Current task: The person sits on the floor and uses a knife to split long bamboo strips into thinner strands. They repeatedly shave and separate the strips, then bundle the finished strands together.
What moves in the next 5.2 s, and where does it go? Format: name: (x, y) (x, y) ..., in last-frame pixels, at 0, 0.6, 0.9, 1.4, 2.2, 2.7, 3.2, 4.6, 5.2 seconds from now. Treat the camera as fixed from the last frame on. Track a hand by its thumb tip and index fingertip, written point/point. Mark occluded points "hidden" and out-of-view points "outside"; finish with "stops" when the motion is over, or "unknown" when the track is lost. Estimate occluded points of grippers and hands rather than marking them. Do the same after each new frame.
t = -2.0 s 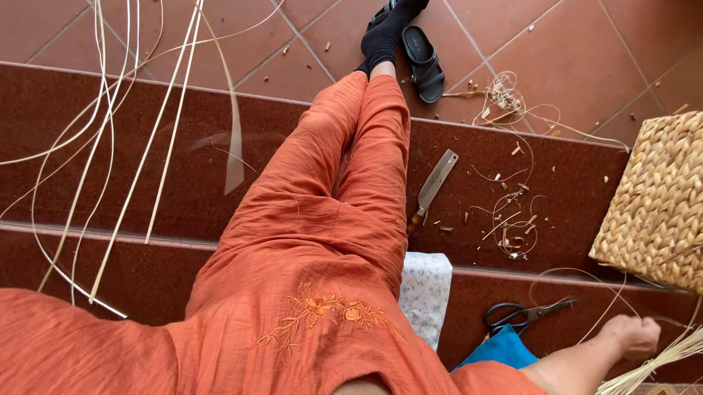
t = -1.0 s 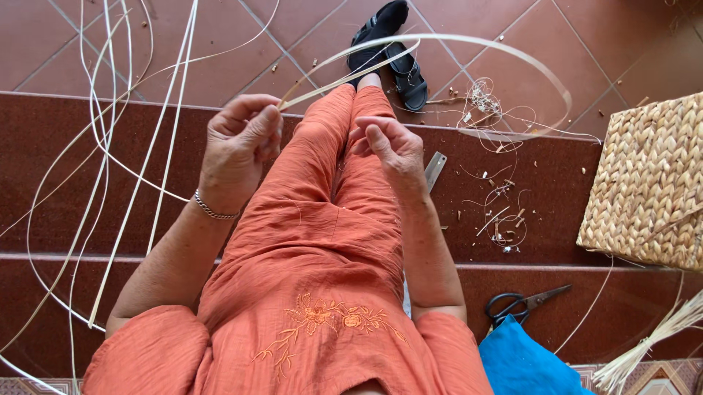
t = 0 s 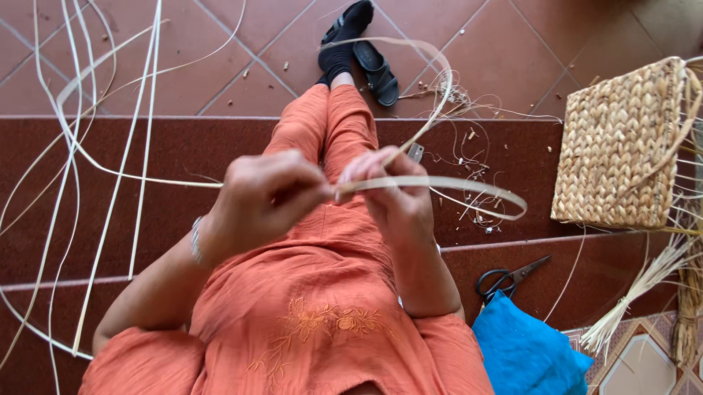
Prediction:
long bamboo strip: (343, 190) (560, 274) (349, 373) (310, 248) (246, 139) (185, 124) (229, 140) (288, 129) (305, 150)
left hand: (329, 193)/(323, 188) outside/(249, 375) (307, 358)/(272, 323) (278, 265)/(270, 242) (177, 189)/(180, 172) (161, 165)/(165, 152) (201, 162)/(203, 153) (248, 153)/(253, 149) (280, 171)/(285, 167)
right hand: (379, 172)/(362, 178) outside (454, 331)/(424, 341) (421, 116)/(397, 143) (329, 2)/(318, 21) (332, 26)/(282, 33) (241, 114)/(233, 133) (327, 75)/(321, 88) (325, 97)/(320, 109)

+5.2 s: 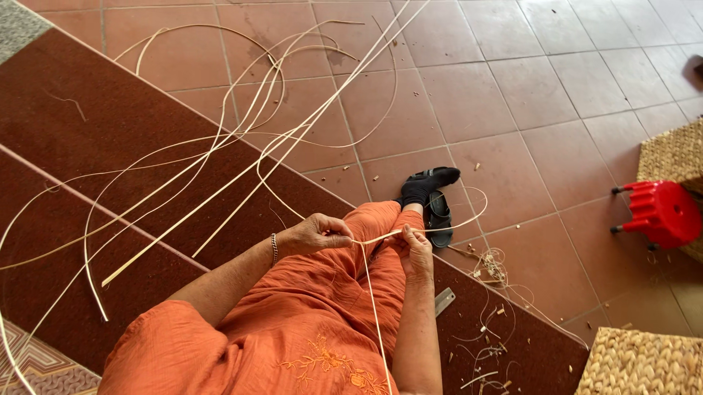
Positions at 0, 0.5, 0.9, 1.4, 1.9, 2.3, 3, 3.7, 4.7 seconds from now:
long bamboo strip: (373, 240) (360, 221) (366, 226) (383, 222) (398, 220) (377, 212) (379, 212) (390, 227) (404, 229)
left hand: (349, 244)/(353, 243) (340, 227)/(342, 226) (350, 231)/(349, 231) (365, 222)/(360, 221) (375, 220)/(368, 215) (358, 215)/(354, 211) (360, 211)/(354, 207) (374, 229)/(369, 221) (398, 231)/(393, 227)
right hand: (407, 216)/(398, 221) (419, 225)/(397, 222) (378, 224)/(372, 222) (422, 225)/(413, 222) (444, 223)/(434, 217) (424, 212)/(411, 210) (423, 214)/(410, 213) (418, 226)/(407, 225) (436, 235)/(426, 231)

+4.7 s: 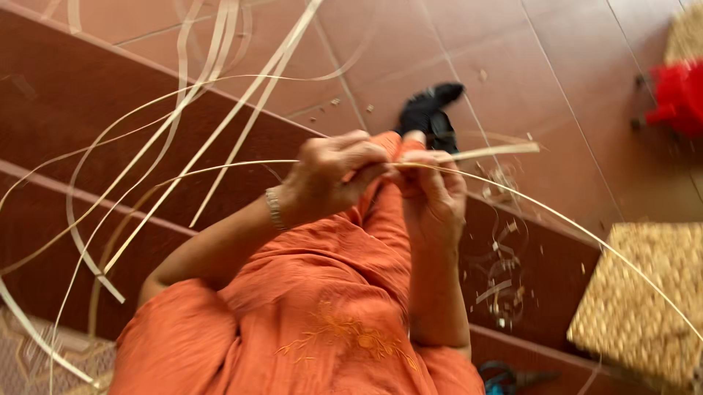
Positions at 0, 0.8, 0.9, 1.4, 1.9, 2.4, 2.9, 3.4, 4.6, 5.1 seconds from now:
long bamboo strip: (395, 165) (538, 338) (518, 329) (459, 290) (437, 254) (424, 229) (428, 219) (400, 220) (424, 190) (412, 205)
left hand: (387, 170)/(381, 166) (386, 302)/(395, 278) (388, 291)/(394, 265) (427, 272)/(421, 255) (424, 245)/(424, 235) (420, 223)/(417, 216) (415, 219)/(410, 213) (387, 209)/(380, 209) (415, 200)/(403, 206) (403, 204)/(397, 211)
right hand: (433, 165)/(421, 162) (493, 369)/(451, 368) (509, 352)/(469, 352) (533, 256)/(511, 262) (517, 216)/(502, 216) (497, 194)/(487, 196) (453, 222)/(438, 218) (433, 213)/(421, 216) (431, 175)/(423, 178) (446, 174)/(437, 176)

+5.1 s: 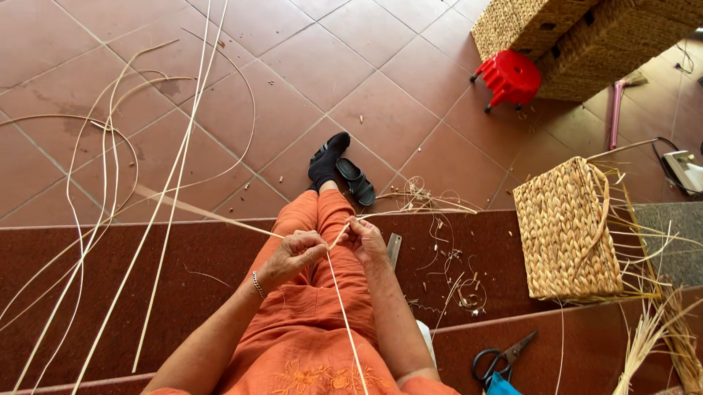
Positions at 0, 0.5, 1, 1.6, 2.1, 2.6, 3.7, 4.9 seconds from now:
long bamboo strip: (333, 244) (325, 245) (316, 241) (319, 247) (323, 247) (323, 245) (355, 280) (367, 290)
left hand: (323, 246)/(322, 254) (318, 247)/(315, 252) (305, 245)/(309, 248) (308, 249)/(312, 248) (315, 251)/(318, 252) (322, 250)/(326, 249) (342, 280)/(339, 274) (325, 300)/(320, 283)
right hand: (349, 207)/(343, 212) (341, 213)/(336, 220) (329, 234)/(319, 232) (326, 231)/(322, 236) (324, 225)/(320, 230) (320, 219)/(317, 226) (377, 256)/(369, 263) (386, 222)/(375, 230)

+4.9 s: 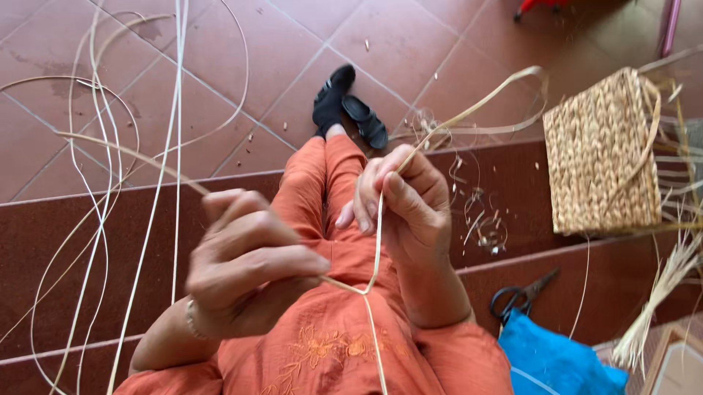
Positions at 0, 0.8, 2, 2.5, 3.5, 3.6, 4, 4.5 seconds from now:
long bamboo strip: (376, 263) (384, 204) (352, 178) (354, 174) (352, 170) (356, 168) (353, 163) (375, 148)
left hand: (325, 279)/(316, 261) (336, 215)/(332, 211) (335, 192)/(333, 188) (327, 182)/(326, 178) (325, 185)/(327, 182) (319, 187)/(318, 182) (316, 190)/(316, 185) (332, 196)/(333, 188)
right hand: (396, 177)/(382, 188) (388, 136)/(379, 144) (361, 153)/(350, 157) (369, 148)/(359, 154) (360, 168)/(339, 167) (347, 172)/(335, 173) (346, 167)/(340, 178) (353, 158)/(348, 166)

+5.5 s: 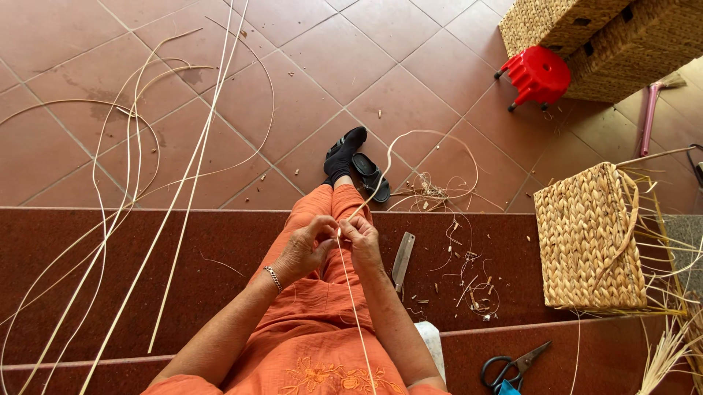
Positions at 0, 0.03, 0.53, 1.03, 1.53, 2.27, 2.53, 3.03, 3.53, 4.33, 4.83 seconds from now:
long bamboo strip: (389, 159) (386, 159) (376, 169) (375, 174) (365, 181) (338, 220) (365, 228) (320, 223) (330, 227) stops
thin bamboo strand: hidden hidden hidden hidden (432, 300) (426, 283) (516, 263) (427, 245) (416, 241) (389, 220) (365, 233)
left hand: (338, 242)/(335, 226) (338, 243)/(336, 229) (332, 246)/(331, 243) (329, 254)/(330, 247) (301, 254)/(303, 264) (291, 269)/(288, 275) (279, 287)/(277, 295) (225, 290)/(221, 297) (230, 306)/(225, 296) (185, 315)/(188, 278) (323, 243)/(321, 238)
right hand: (343, 216)/(344, 223) (343, 216)/(343, 223) (337, 216)/(338, 223) (332, 219)/(332, 224) (323, 242)/(323, 239) (387, 273)/(409, 244) (486, 245)/(463, 238) (416, 230)/(401, 240) (396, 266)/(414, 261) (387, 223)/(381, 220) (350, 241)/(348, 232)

